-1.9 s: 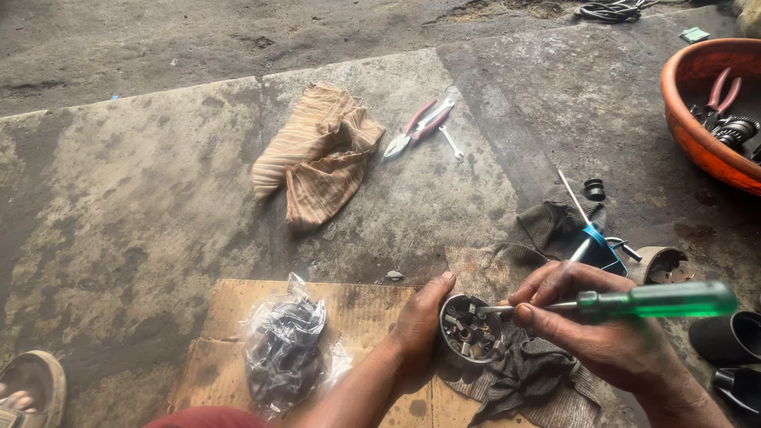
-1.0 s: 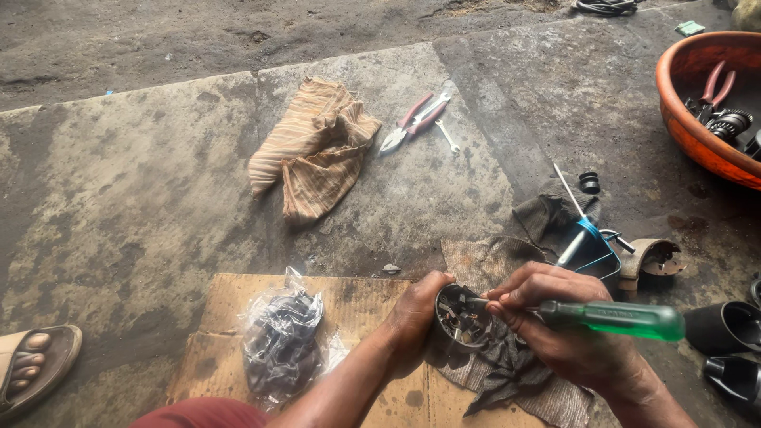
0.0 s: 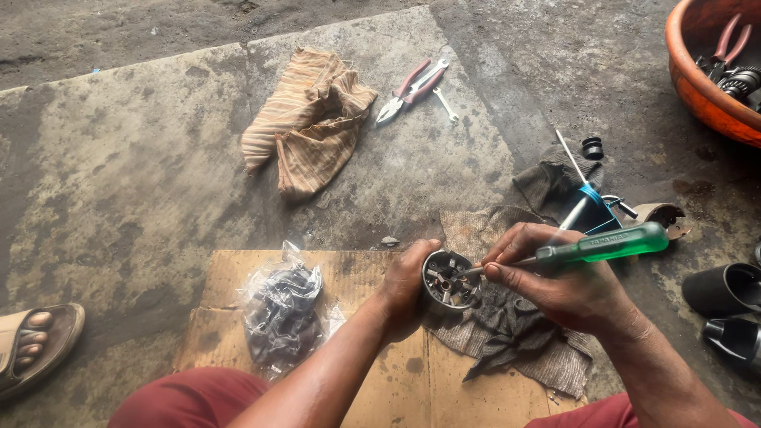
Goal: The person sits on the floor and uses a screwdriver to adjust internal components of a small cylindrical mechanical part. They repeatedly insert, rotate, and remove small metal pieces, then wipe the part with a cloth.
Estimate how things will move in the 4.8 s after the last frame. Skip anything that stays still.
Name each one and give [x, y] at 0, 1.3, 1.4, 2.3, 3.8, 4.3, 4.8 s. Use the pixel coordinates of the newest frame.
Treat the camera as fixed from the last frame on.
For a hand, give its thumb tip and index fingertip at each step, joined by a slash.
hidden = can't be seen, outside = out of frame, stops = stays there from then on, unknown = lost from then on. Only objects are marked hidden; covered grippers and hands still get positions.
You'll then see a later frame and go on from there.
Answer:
small cylindrical metal motor housing: [449, 282] [459, 293] [458, 295] [442, 281] [447, 271] [451, 275] [455, 280]
green-handled screwdriver: [571, 252] [559, 264] [558, 273] [540, 336] [594, 251] [583, 242] [560, 246]
left hand: [433, 238]/[466, 266] [440, 253]/[455, 285] [441, 256]/[461, 281] [432, 240]/[463, 262] [443, 237]/[468, 248] [427, 226]/[465, 258] [431, 230]/[462, 261]
right hand: [493, 275]/[499, 271] [481, 276]/[495, 277] [478, 282]/[493, 281] [472, 296]/[469, 293] [507, 253]/[507, 246] [506, 254]/[505, 247] [488, 266]/[490, 257]

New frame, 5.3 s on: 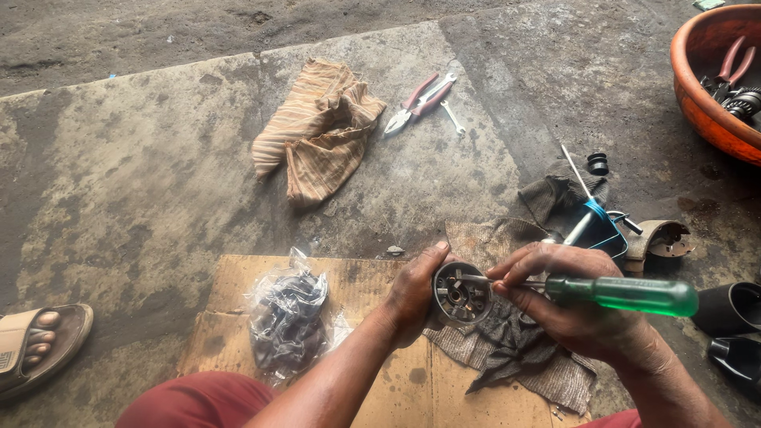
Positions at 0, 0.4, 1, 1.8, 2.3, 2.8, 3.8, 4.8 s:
small cylindrical metal motor housing: [461, 294] [463, 295] [462, 299] [461, 293] [465, 287] [471, 263] [462, 273] [469, 287]
green-handled screwdriver: [579, 289] [575, 296] [582, 329] [567, 352] [611, 298] [620, 269] [619, 272] [569, 302]
left hand: [438, 242]/[466, 274] [440, 248]/[465, 275] [451, 262]/[470, 276] [448, 252]/[474, 269] [447, 239]/[490, 267] [431, 221]/[484, 235] [455, 239]/[461, 236] [456, 236]/[458, 290]
right hand: [499, 296]/[506, 287] [499, 296]/[505, 291] [504, 313]/[502, 310] [494, 314]/[492, 315] [517, 288]/[526, 281] [545, 250]/[546, 245] [529, 262]/[537, 256] [489, 295]/[497, 291]

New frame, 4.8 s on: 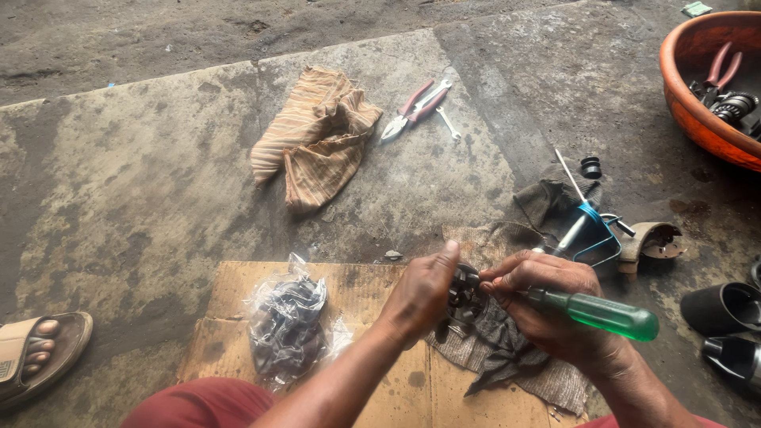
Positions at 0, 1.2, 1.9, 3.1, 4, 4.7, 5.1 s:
small cylindrical metal motor housing: [465, 289] [461, 292] [466, 296] [448, 249] [469, 304] [471, 294] [458, 286]
green-handled screwdriver: [562, 303] [582, 343] [591, 337] [606, 277] [533, 242] [575, 247] [584, 260]
left hand: [452, 239]/[454, 293] [437, 236]/[476, 274] [452, 251]/[481, 273] [415, 235]/[448, 215] [465, 254]/[471, 272] [451, 260]/[462, 268] [433, 254]/[459, 265]
right hand: [485, 297]/[492, 293] [499, 311]/[496, 306] [510, 310]/[508, 308] [527, 290]/[533, 282] [506, 277]/[496, 273] [514, 259]/[519, 254] [517, 267]/[518, 261]

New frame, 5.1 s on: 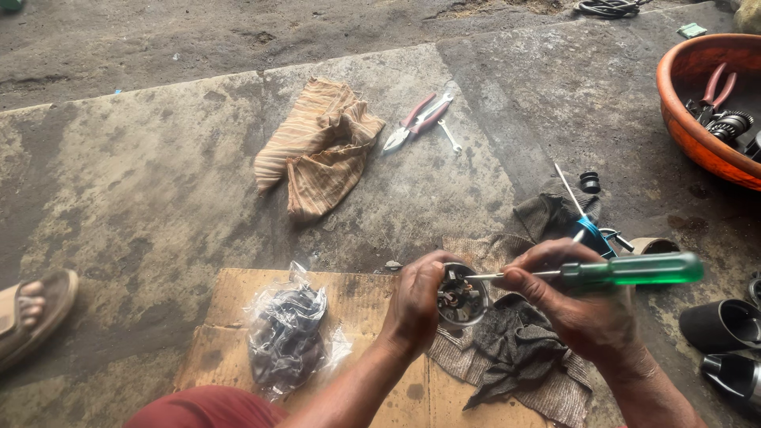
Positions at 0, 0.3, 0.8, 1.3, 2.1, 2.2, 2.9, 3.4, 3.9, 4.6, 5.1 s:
small cylindrical metal motor housing: [460, 296] [455, 294] [465, 301] [469, 308] [460, 301] [461, 300] [466, 307] [457, 309] [449, 290] [422, 288] [422, 281]
green-handled screwdriver: [585, 273] [579, 294] [569, 313] [579, 314] [582, 302] [579, 307] [574, 320] [569, 347] [557, 295] [514, 294] [498, 301]
left hand: [436, 264]/[461, 276] [432, 262]/[463, 268] [448, 272]/[465, 279] [451, 276]/[479, 286] [439, 265]/[473, 281] [443, 264]/[472, 282] [449, 268]/[474, 290] [450, 277]/[476, 292] [455, 278]/[458, 275] [420, 277]/[434, 275] [439, 266]/[436, 266]
right hand: [519, 279]/[520, 273] [518, 304]/[519, 294] [498, 313]/[501, 310] [500, 311]/[506, 308] [500, 310]/[512, 307] [496, 308]/[509, 305] [493, 312]/[500, 310] [488, 322]/[491, 318] [507, 350]/[497, 266] [514, 311]/[506, 297] [488, 318]/[475, 282]

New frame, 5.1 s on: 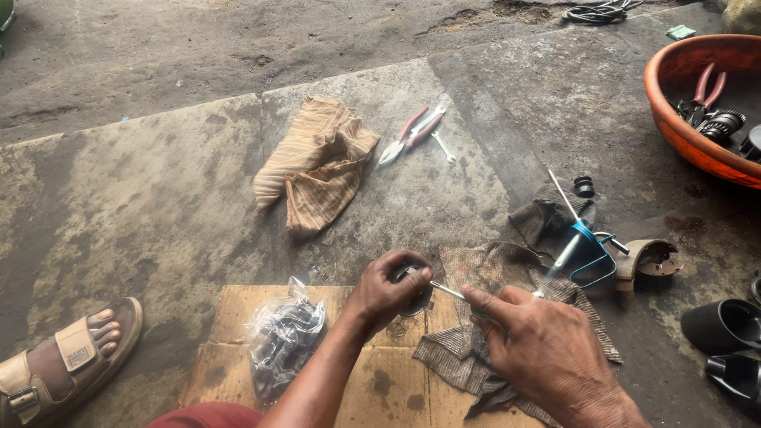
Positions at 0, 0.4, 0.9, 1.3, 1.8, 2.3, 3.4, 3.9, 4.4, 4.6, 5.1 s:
small cylindrical metal motor housing: [413, 290] [411, 292] [418, 297] [412, 279] [415, 287] [400, 273] [441, 314] [436, 291] [427, 283] [432, 288] [434, 301]
green-handled screwdriver: [482, 307] [486, 307] [491, 310] [490, 304] [493, 300] [501, 344] [516, 410] stops
dark grey rag: [492, 380] [492, 380] [492, 380] [492, 380] [492, 380] [492, 380] [469, 285] [472, 290] [454, 296] stops
left hand: [428, 274]/[426, 274] [398, 268]/[422, 271] [411, 275]/[425, 277] [395, 267]/[428, 256] [400, 268]/[432, 265] [384, 247]/[412, 249] [414, 248]/[471, 273] [397, 246]/[443, 256] [391, 250]/[430, 253] [401, 252]/[433, 260] [410, 256]/[445, 278]
right hand: [475, 324]/[462, 288] [478, 324]/[465, 292] [472, 323]/[473, 294] [474, 318]/[476, 284] [493, 319]/[489, 295] [500, 353]/[489, 337] [483, 277]/[460, 267] [492, 294]/[479, 278] [453, 331]/[453, 298] [455, 325]/[448, 307] [445, 327]/[439, 310]

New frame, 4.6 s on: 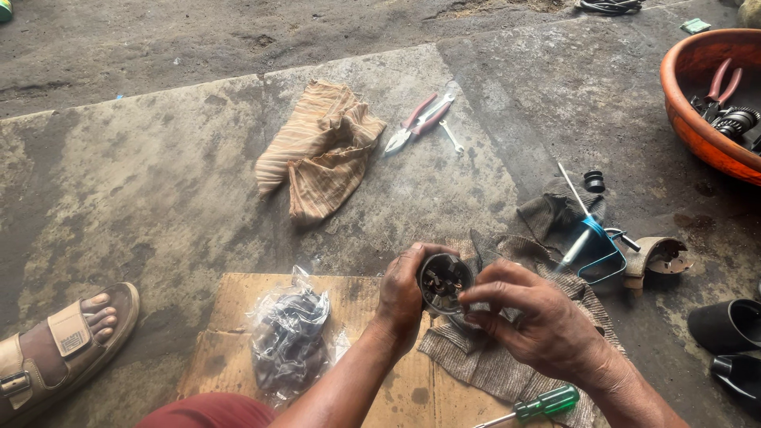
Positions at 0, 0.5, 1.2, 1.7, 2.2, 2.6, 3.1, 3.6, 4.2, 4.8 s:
small cylindrical metal motor housing: [446, 284] [447, 298] [455, 290] [454, 291] [468, 310] [465, 315] [471, 314] [475, 316] [483, 331] [469, 295]
left hand: [415, 246]/[447, 256] [424, 251]/[458, 275] [435, 254]/[459, 275] [437, 258]/[462, 275] [431, 251]/[470, 289] [430, 249]/[466, 289] [435, 254]/[474, 293] [441, 258]/[471, 295] [454, 260]/[472, 308] [434, 248]/[454, 288]
right hand: [471, 324]/[463, 305] [459, 325]/[453, 307] [462, 317]/[470, 304] [455, 312]/[462, 301] [494, 291]/[485, 282] [477, 313]/[475, 290] [476, 313]/[470, 288] [468, 310]/[470, 290] [484, 330]/[475, 292] [504, 282]/[501, 275]

